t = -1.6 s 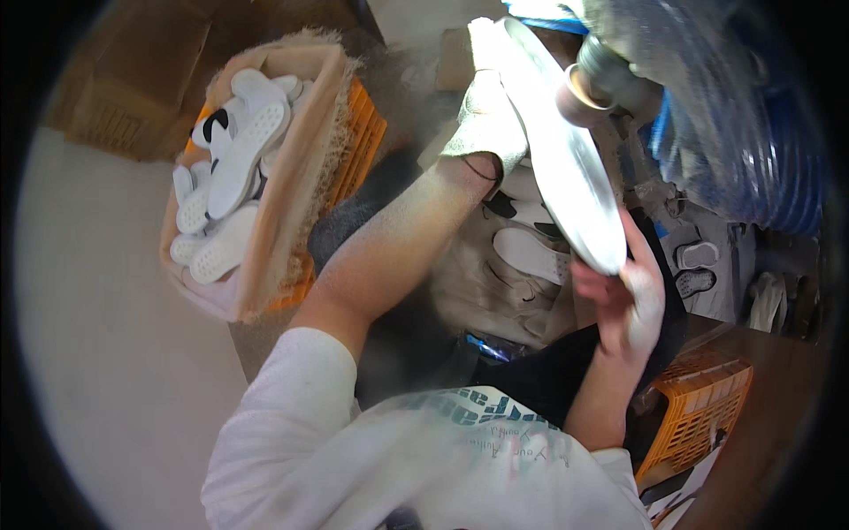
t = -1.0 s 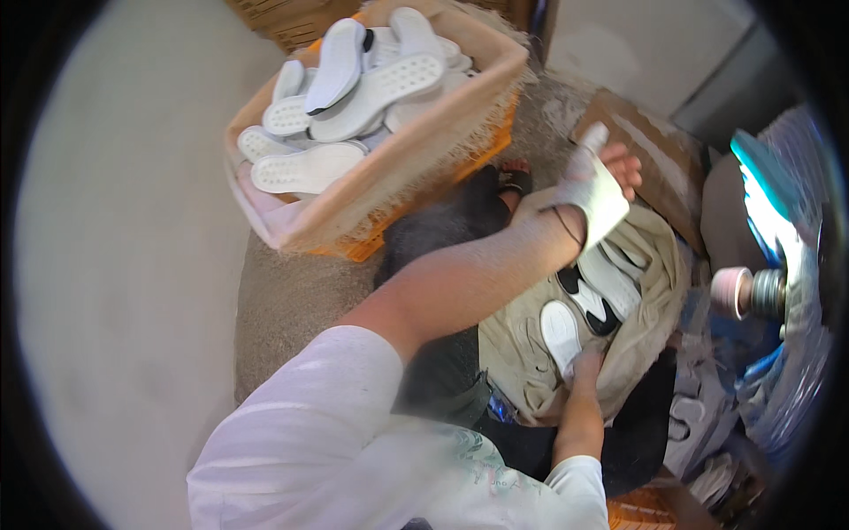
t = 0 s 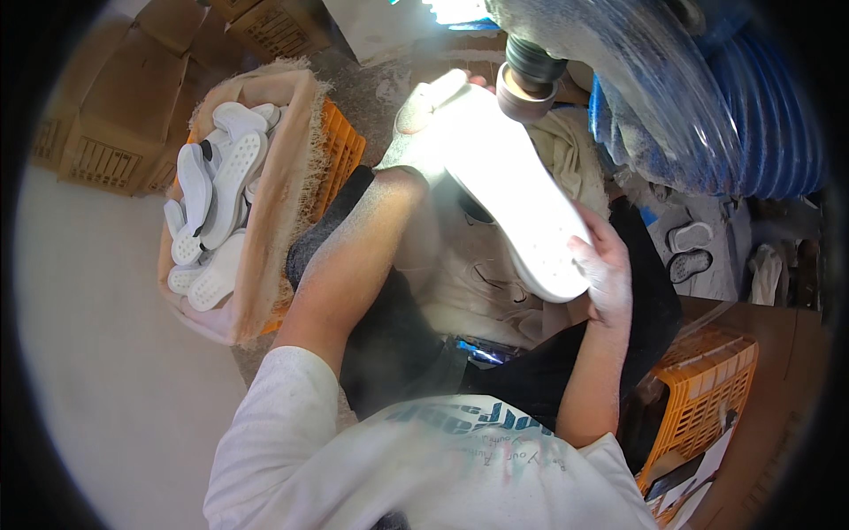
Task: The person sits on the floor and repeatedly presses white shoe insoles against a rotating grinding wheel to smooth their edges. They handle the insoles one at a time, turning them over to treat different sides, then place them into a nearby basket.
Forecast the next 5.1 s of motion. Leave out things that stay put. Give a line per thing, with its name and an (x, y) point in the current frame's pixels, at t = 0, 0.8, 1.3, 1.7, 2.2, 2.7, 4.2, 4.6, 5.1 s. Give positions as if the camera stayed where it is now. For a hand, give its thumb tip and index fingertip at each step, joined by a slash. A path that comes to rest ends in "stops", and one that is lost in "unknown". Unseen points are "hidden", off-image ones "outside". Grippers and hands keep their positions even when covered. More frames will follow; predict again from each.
white shoe sole: (511, 192) (528, 179) (597, 190) (594, 196) (595, 203) (601, 220) (530, 102) (578, 128) (544, 190)
left hand: (454, 70)/(471, 75) (484, 114)/(479, 82) (561, 164)/(551, 110) (483, 99)/(530, 90) (477, 81)/(543, 84) (481, 88)/(548, 95) (516, 108)/(505, 78) (541, 109)/(520, 71) (508, 113)/(528, 105)
right hand: (570, 238)/(573, 205) (591, 196)/(575, 169) (654, 179)/(662, 151) (649, 187)/(657, 167) (651, 193)/(659, 170) (661, 200)/(655, 185) (561, 81)/(576, 71) (669, 185)/(666, 173) (570, 313)/(596, 257)

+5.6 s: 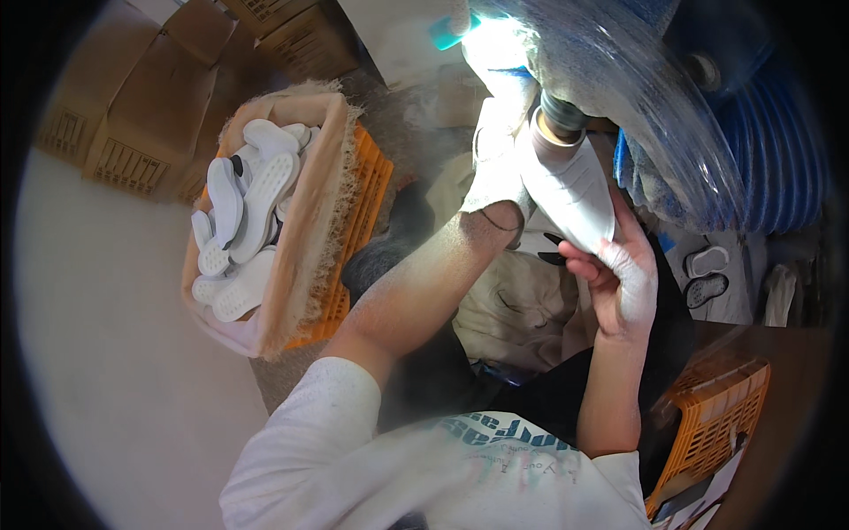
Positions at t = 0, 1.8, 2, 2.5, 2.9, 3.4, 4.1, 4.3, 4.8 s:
white shoe sole: (557, 172) (588, 259) (536, 198) (421, 190) (386, 172) (245, 197) stops
beige cloth sack: (517, 298) (517, 298) (517, 298) (517, 298) (517, 298) (510, 270) (496, 242) (487, 249) (502, 265)
left hand: (533, 119)/(538, 108) (519, 141)/(535, 142) (481, 121)/(500, 123) (355, 128)/(378, 123) (325, 132)/(348, 124) (422, 122)/(437, 125) (506, 199)/(492, 185) (481, 174)/(470, 165) (483, 223)/(484, 210)
right hand: (605, 239)/(603, 194) (626, 378)/(645, 318) (612, 299)/(607, 247) (475, 284)/(499, 219) (499, 248)/(515, 214) (583, 218)/(593, 200) (592, 226)/(604, 191) (582, 216)/(592, 191) (629, 233)/(629, 237)

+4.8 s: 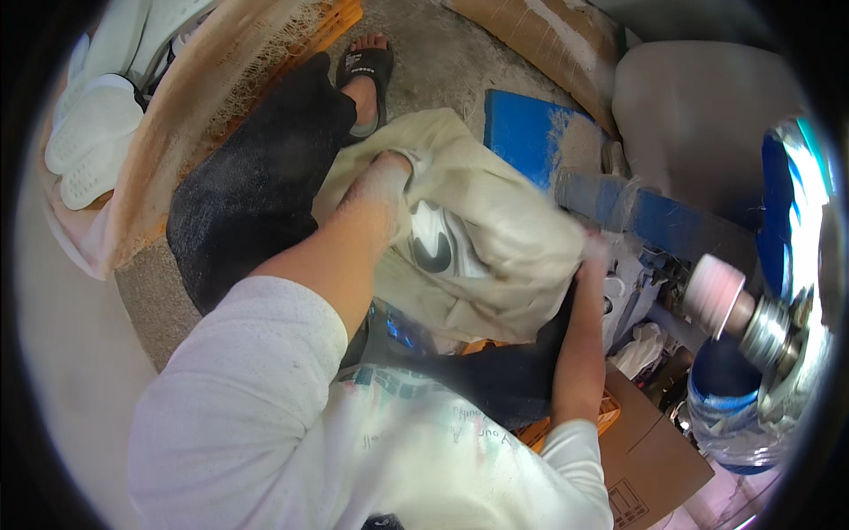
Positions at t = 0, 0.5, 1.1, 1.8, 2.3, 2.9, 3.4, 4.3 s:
white shoe sole: (515, 188) (515, 188) (540, 250) (636, 352) (583, 280) (643, 334) (642, 340) (637, 346)
beige cloth sack: (464, 232) (476, 224) (498, 353) stops
left hand: (438, 137)/(445, 122) (446, 88)/(440, 78) (518, 161)/(500, 143) (672, 264)/(673, 217) (594, 184)/(632, 139) (651, 308)/(661, 266) (679, 206)/(694, 233) (663, 226)/(676, 235)
right hand: (573, 236)/(571, 238) (559, 178)/(559, 185) (552, 263)/(566, 251) (616, 367)/(623, 334) (619, 341)/(618, 284) (660, 301)/(679, 276) (653, 313)/(673, 292) (664, 330)/(676, 302)

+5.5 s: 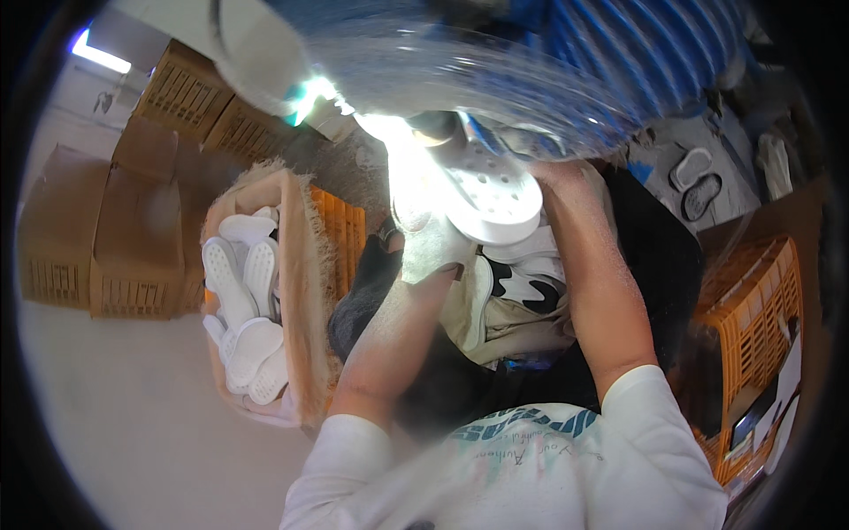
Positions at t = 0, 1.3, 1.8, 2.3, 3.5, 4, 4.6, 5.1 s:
white shoe sole: (480, 179) (500, 197) (462, 142) (399, 134) (504, 191) (249, 249) (221, 339) (221, 339)
white shoe sole: (524, 245) (524, 245) (524, 245) (524, 245) (524, 245) (524, 245) (502, 238) (469, 209)
left hand: (414, 183)/(433, 155) (449, 149)/(462, 134) (430, 103)/(409, 98) (375, 102)/(380, 102) (413, 130)/(449, 117) (253, 233)/(255, 210) (422, 162)/(429, 170) (396, 145)/(419, 138)
right hand: (491, 121)/(497, 99) (563, 268)/(566, 213) (526, 169)/(515, 146) (482, 156)/(473, 127) (613, 273)/(595, 217) (531, 233)/(532, 212) (540, 250)/(545, 233) (570, 242)/(570, 211)

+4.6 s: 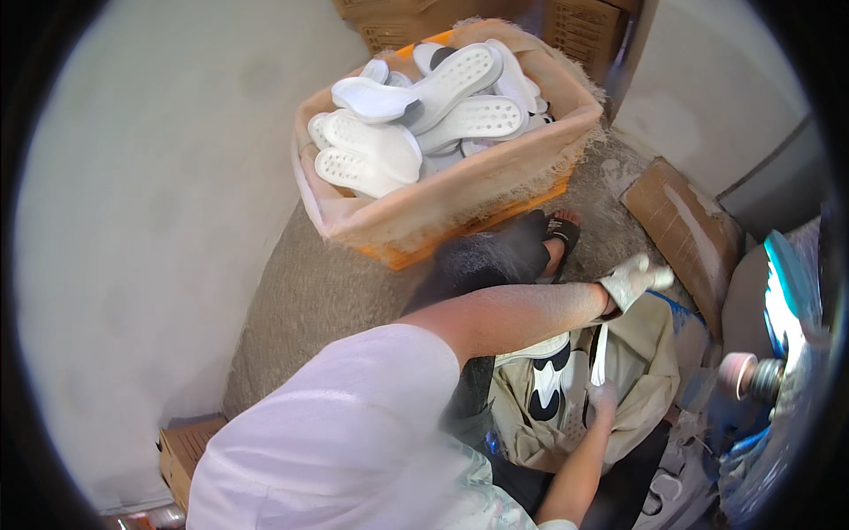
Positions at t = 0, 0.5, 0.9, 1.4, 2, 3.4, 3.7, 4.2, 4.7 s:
white shoe sole: (598, 360) (675, 395) (701, 439) (689, 425) (702, 440) (687, 458) (672, 434) (677, 375) (712, 363)
left hand: (662, 275)/(645, 271) (698, 278)/(703, 294) (718, 292)/(726, 307) (713, 356)/(715, 331) (725, 328)/(741, 358) (701, 373)/(713, 335) (696, 369)/(708, 333) (693, 365)/(705, 333) (679, 347)/(697, 331)
right hand: (587, 388)/(601, 385) (633, 450)/(649, 432) (672, 485)/(684, 469) (681, 437)/(690, 416) (712, 443)/(736, 431) (692, 476)/(698, 447) (690, 461)/(692, 435) (713, 356)/(723, 356) (735, 412)/(741, 394)

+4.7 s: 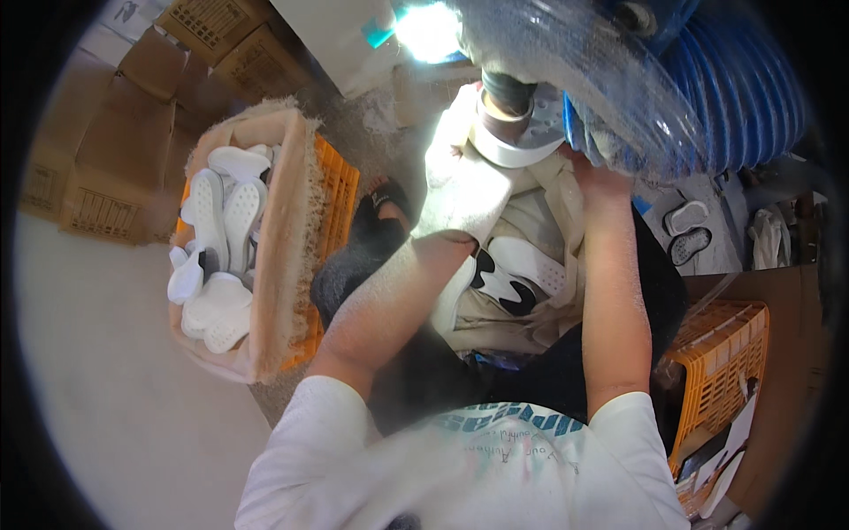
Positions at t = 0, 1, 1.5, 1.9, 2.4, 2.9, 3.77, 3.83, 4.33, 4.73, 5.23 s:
white shoe sole: (524, 130) (530, 144) (473, 104) (471, 105) (517, 222) (537, 156) (247, 149) stops
white shoe sole: (527, 265) (527, 265) (527, 265) (527, 265) (527, 265) (527, 265) (530, 258) (533, 248) (502, 198) (552, 187) (554, 200)
left hand: (492, 158)/(486, 133) (494, 96)/(493, 87) (422, 66)/(426, 64) (414, 84)/(432, 76) (450, 122)/(494, 123) (433, 123)/(486, 115) (425, 119)/(442, 129) (449, 132)/(455, 143) (436, 115)/(454, 115) (421, 91)/(460, 80) (448, 119)/(484, 109)
right hand: (614, 120)/(605, 104) (582, 202)/(571, 166) (532, 153)/(528, 114) (516, 167)/(515, 126) (577, 334)/(596, 265) (605, 252)/(597, 201) (547, 265)/(557, 254) (549, 248)/(558, 242) (571, 246)/(569, 214) (640, 226)/(629, 200) (604, 193)/(594, 171)

